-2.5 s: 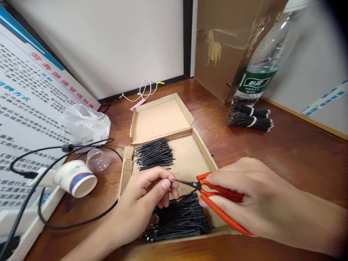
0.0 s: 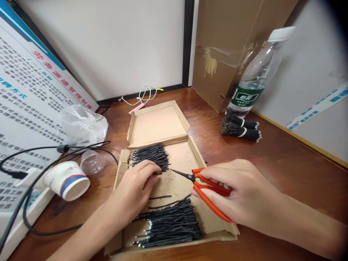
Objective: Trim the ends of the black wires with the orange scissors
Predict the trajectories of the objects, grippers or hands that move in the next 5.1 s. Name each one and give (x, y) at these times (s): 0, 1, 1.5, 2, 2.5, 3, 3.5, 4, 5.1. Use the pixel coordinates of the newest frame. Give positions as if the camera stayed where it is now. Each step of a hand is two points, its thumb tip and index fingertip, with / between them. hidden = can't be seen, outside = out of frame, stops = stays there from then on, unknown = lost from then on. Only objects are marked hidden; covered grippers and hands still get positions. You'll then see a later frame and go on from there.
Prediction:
orange-handled scissors: (204, 187) (206, 194) (204, 198) stops
short black wire: (155, 198) (164, 188) (164, 185) stops
left hand: (155, 173)/(163, 174) (163, 186)/(166, 194) (167, 185)/(169, 193) (169, 186)/(170, 193) (169, 186)/(172, 195) (168, 185)/(172, 197) stops
right hand: (197, 183)/(208, 195) (195, 189)/(209, 200) (198, 192)/(219, 207) (198, 195)/(221, 209) (199, 196)/(219, 213) (198, 197)/(224, 213) (199, 196)/(223, 213) (198, 194)/(215, 212) (199, 194)/(218, 210)

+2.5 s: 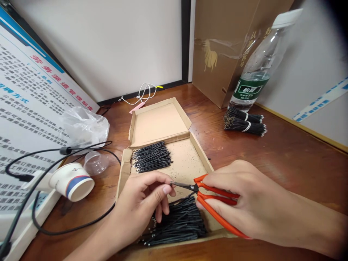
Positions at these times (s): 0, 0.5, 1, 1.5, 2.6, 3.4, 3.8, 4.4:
orange-handled scissors: (209, 198) (209, 199) (209, 198) (208, 198) (209, 198) (209, 200) (210, 199) (209, 189)
short black wire: (168, 184) (168, 185) (168, 184) (167, 184) (168, 183) (168, 184) (168, 183) (161, 179)
left hand: (172, 184)/(175, 193) (171, 183)/(175, 195) (170, 184)/(177, 194) (170, 183)/(177, 194) (169, 182)/(176, 195) (169, 183)/(175, 197) (168, 182)/(173, 197) (159, 177)/(164, 182)
right hand: (202, 193)/(224, 210) (202, 195)/(229, 210) (202, 194)/(228, 210) (202, 191)/(220, 209) (203, 191)/(222, 207) (203, 195)/(228, 213) (203, 195)/(227, 210) (201, 186)/(219, 197)

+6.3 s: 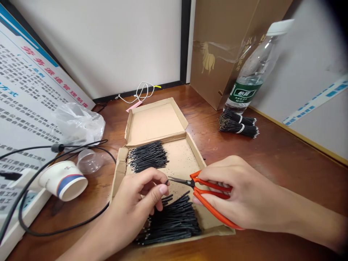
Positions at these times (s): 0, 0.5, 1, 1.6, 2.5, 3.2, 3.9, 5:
right hand: (196, 189)/(225, 197) (196, 189)/(225, 199) (198, 191)/(225, 206) (198, 190)/(225, 205) (199, 189)/(221, 206) (198, 192)/(225, 207) (198, 194)/(226, 207) (198, 194)/(222, 209)

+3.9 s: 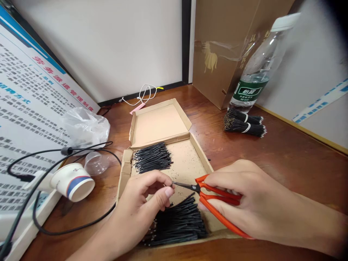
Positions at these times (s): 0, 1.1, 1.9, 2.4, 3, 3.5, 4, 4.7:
orange-handled scissors: (210, 199) (211, 200) (210, 198) (210, 198) (210, 194) (209, 190) stops
short black wire: (170, 186) (170, 186) (169, 185) (170, 186) (166, 185) (162, 179) hidden hidden
left hand: (174, 187)/(174, 195) (172, 186)/(176, 198) (172, 186)/(177, 196) (173, 187)/(175, 196) (168, 185)/(171, 189) (159, 175)/(165, 181) (162, 178)/(167, 183) (162, 192)/(162, 202)
right hand: (204, 195)/(233, 209) (204, 195)/(229, 211) (204, 192)/(226, 208) (203, 193)/(226, 209) (203, 189)/(228, 205) (204, 185)/(222, 199) (203, 182)/(219, 194) (204, 182)/(217, 194)

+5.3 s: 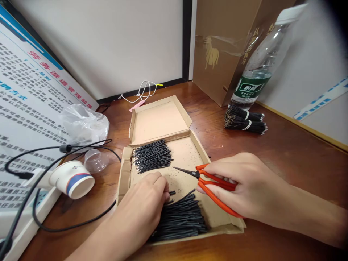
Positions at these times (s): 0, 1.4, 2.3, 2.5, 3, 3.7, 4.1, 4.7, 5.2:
orange-handled scissors: (208, 185) (208, 193) (211, 197) (210, 198) (209, 196) (208, 188) (208, 187) (210, 183) (213, 181)
short black wire: (169, 194) (169, 188) (171, 185) (171, 185) (170, 183) (160, 173) (161, 173) hidden hidden
left hand: (163, 192)/(166, 200) (168, 184)/(172, 192) (173, 186)/(174, 195) (174, 187)/(173, 195) (173, 186)/(173, 192) (160, 174)/(164, 176) (157, 171)/(161, 176) (169, 207)/(174, 210) (165, 190)/(168, 200)
right hand: (204, 179)/(218, 191) (202, 186)/(228, 199) (202, 191)/(230, 206) (202, 193)/(228, 208) (201, 192)/(224, 205) (201, 184)/(231, 197) (201, 184)/(230, 195) (202, 180)/(207, 182) (204, 178)/(211, 184)

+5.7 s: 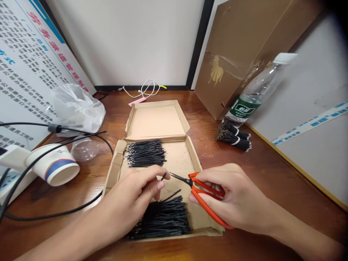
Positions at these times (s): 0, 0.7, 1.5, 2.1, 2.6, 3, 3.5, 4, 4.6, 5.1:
left hand: (163, 179)/(166, 190) (164, 180)/(162, 200) (166, 181)/(164, 199) (164, 182)/(168, 198) (165, 180)/(168, 200) (163, 180)/(165, 199) (162, 179)/(165, 196) (163, 181)/(164, 200) (164, 180)/(165, 200) (165, 182)/(164, 197)
right hand: (194, 191)/(204, 200) (195, 194)/(214, 207) (193, 192)/(212, 205) (194, 193)/(209, 205) (193, 193)/(210, 206) (196, 195)/(213, 210) (192, 194)/(200, 202) (194, 194)/(209, 208) (196, 195)/(213, 209) (194, 194)/(210, 207)

